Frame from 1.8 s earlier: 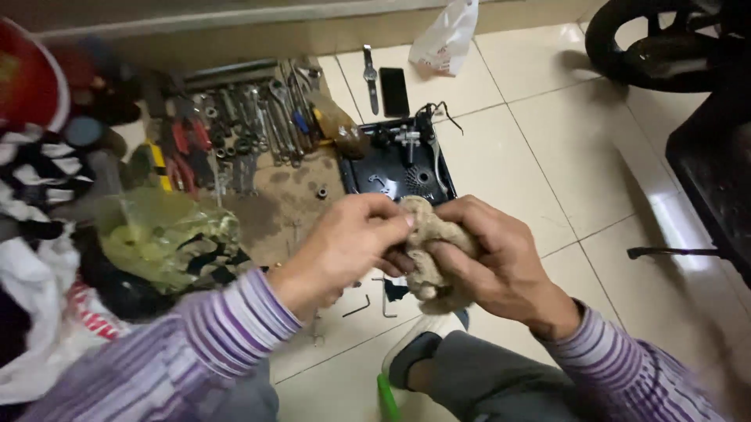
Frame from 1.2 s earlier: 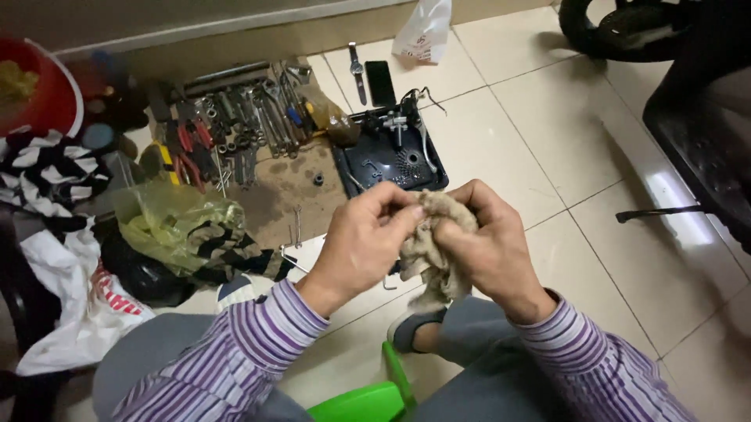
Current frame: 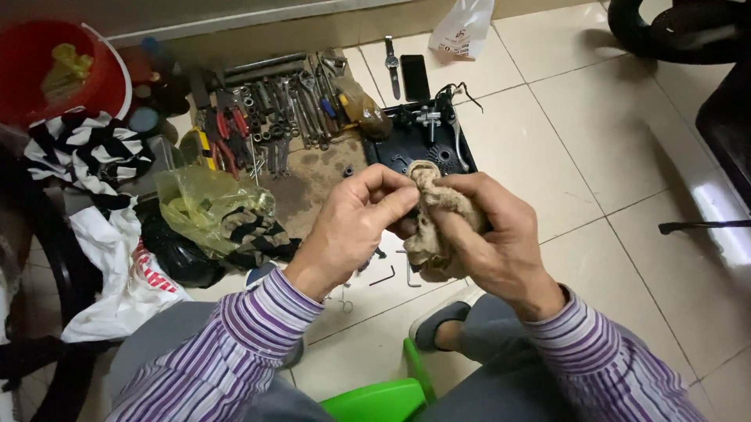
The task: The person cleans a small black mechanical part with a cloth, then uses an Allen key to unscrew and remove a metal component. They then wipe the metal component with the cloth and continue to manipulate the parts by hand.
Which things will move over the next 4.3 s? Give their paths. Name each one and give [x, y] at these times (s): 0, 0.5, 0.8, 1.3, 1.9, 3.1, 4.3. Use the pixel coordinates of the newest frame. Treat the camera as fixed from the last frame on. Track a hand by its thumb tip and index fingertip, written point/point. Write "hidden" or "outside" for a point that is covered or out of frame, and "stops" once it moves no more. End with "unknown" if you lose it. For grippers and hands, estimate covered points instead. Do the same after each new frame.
dirty beige cloth: [437, 225] [465, 264] [495, 258] [463, 237] [466, 222] [458, 278] [458, 275]
small black and silver mechanical part: [413, 211] [434, 212] [450, 213] [459, 189] hidden [454, 223] [451, 222]
left hand: [413, 192]/[416, 191] [449, 224]/[450, 208] [447, 210]/[450, 186] [454, 204]/[453, 170] [450, 212]/[447, 179] [456, 235]/[472, 202] [456, 238]/[469, 205]
right hand: [430, 212]/[431, 183] [459, 233]/[463, 211] [507, 229]/[514, 180] [498, 221]/[494, 204] [463, 231]/[482, 180] [475, 221]/[477, 202] [475, 227]/[471, 203]

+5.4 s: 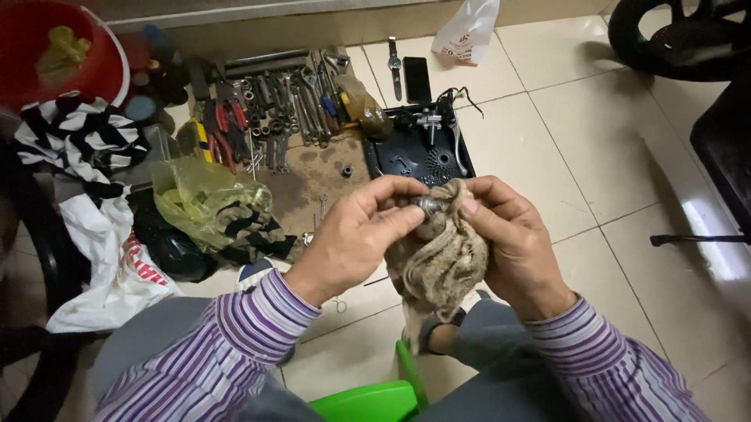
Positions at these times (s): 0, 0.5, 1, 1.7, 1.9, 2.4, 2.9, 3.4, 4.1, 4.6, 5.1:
dirty beige cloth: [442, 254] [442, 243] [434, 237] [433, 250] [438, 243] [433, 251] [442, 238] [431, 251] [426, 244] [430, 237] [432, 256]
left hand: [418, 215]/[427, 191] [412, 202]/[423, 188] [423, 215]/[426, 189] [427, 217]/[435, 194] [427, 217]/[434, 189] [426, 219]/[436, 194] [424, 214]/[430, 188] [424, 223]/[433, 195] [419, 224]/[426, 196] [419, 221]/[425, 194] [422, 230]/[430, 203]
right hand: [463, 196]/[453, 186] [461, 202]/[453, 180] [446, 216]/[443, 194] [437, 216]/[439, 203] [460, 202]/[445, 204] [441, 207]/[441, 201] [462, 201]/[454, 187] [439, 206]/[436, 198] [431, 217]/[430, 196] [457, 198]/[438, 194] [443, 207]/[439, 204]

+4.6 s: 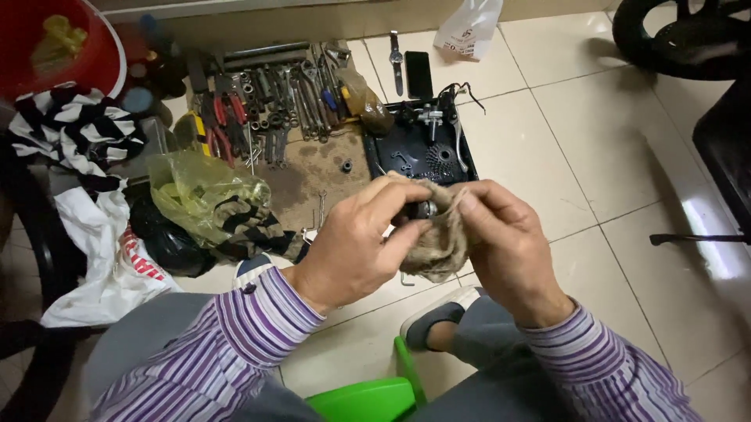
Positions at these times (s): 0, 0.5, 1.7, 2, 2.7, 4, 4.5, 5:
dirty beige cloth: [435, 237] [436, 255] [433, 241] [438, 249] [450, 226] [432, 239] [428, 250] [435, 250]
left hand: [427, 221]/[433, 193] [429, 229]/[438, 202] [425, 224]/[433, 196] [431, 230]/[445, 202] [425, 218]/[429, 182] [427, 224]/[430, 208] [424, 218]/[426, 228] [428, 226]/[431, 224]
right hand: [464, 198]/[445, 193] [449, 207]/[444, 202] [457, 212]/[449, 197] [449, 216]/[448, 209] [472, 200]/[473, 186] [454, 223]/[450, 191] [441, 232]/[437, 206] [452, 221]/[441, 215]

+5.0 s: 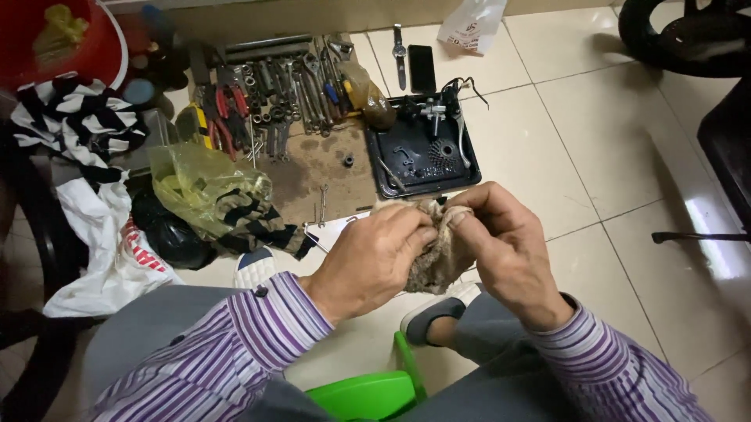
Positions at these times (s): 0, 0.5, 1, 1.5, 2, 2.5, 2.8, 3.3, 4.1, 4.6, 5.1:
dirty beige cloth: [439, 251] [453, 208] [430, 229] [436, 228] [419, 233] [423, 203] [428, 249] [446, 240] [426, 261] [422, 271] [423, 268]
left hand: [432, 227]/[435, 225] [413, 199]/[416, 227] [426, 212]/[419, 238] [414, 197]/[409, 228] [414, 208]/[411, 242] [405, 191]/[410, 226] [417, 204]/[419, 241] [405, 187]/[410, 223] [412, 200]/[416, 237] [412, 204]/[417, 218] [418, 207]/[419, 212]
right hand: [456, 222]/[445, 215] [491, 190]/[483, 176] [436, 223]/[432, 206] [477, 196]/[478, 180] [441, 214]/[439, 195] [428, 224]/[428, 186] [444, 210]/[437, 197] [471, 218]/[454, 182] [434, 227]/[425, 200] [426, 231]/[422, 208] [425, 230]/[427, 205]

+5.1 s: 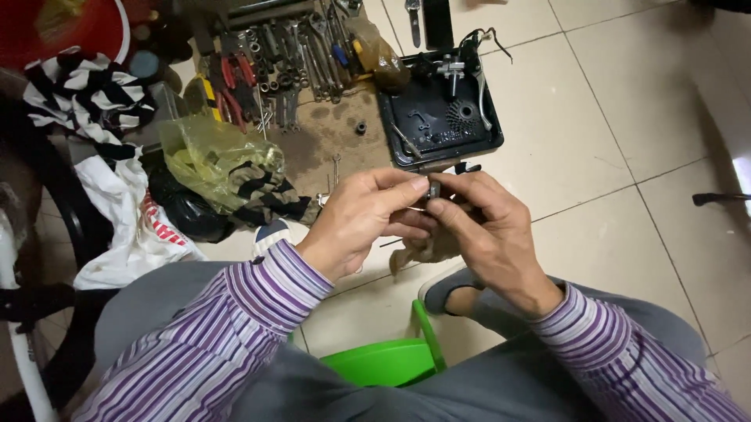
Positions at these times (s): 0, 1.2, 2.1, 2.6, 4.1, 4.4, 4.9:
dirty beige cloth: [428, 246] [438, 227] [426, 224] [423, 222] [437, 226] [439, 225] [441, 231]
small black and silver mechanical part: [431, 190] [423, 187] [420, 182] [417, 180] [434, 180] stops
left hand: [422, 181]/[424, 185] [412, 168]/[425, 173] [411, 166]/[426, 158] [410, 159]/[426, 158] [418, 181]/[429, 162] [418, 185]/[434, 164] [419, 188]/[433, 168]
right hand: [430, 205]/[431, 178] [417, 201]/[424, 174] [415, 201]/[420, 170] [415, 200]/[420, 171] [429, 200]/[439, 168] [427, 200]/[437, 171] [435, 210]/[442, 181]

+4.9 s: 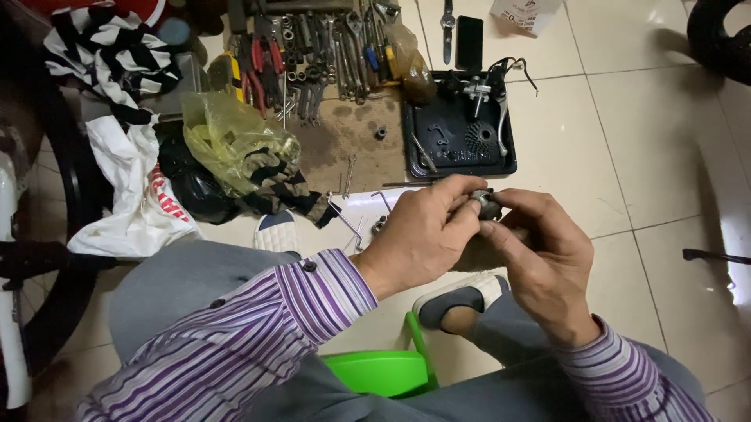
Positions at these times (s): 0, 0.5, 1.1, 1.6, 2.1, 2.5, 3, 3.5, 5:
dirty beige cloth: [485, 250] [478, 247] [463, 254] [465, 258] [464, 255] [460, 256] [460, 250] [464, 256] [463, 246]
left hand: [476, 204]/[487, 187] [462, 215]/[482, 187] [471, 195]/[482, 180] [472, 182]/[475, 191] [474, 185]/[473, 194] [472, 185]/[471, 198] [475, 190]/[472, 199] [460, 162]/[471, 199] [477, 187]/[477, 186]
right hand: [481, 228]/[495, 201] [469, 224]/[484, 193] [483, 214]/[492, 188] [503, 204]/[491, 189] [500, 207]/[486, 192] [491, 209]/[482, 196] [483, 214]/[483, 190] [499, 199]/[482, 188] [477, 210]/[484, 186]

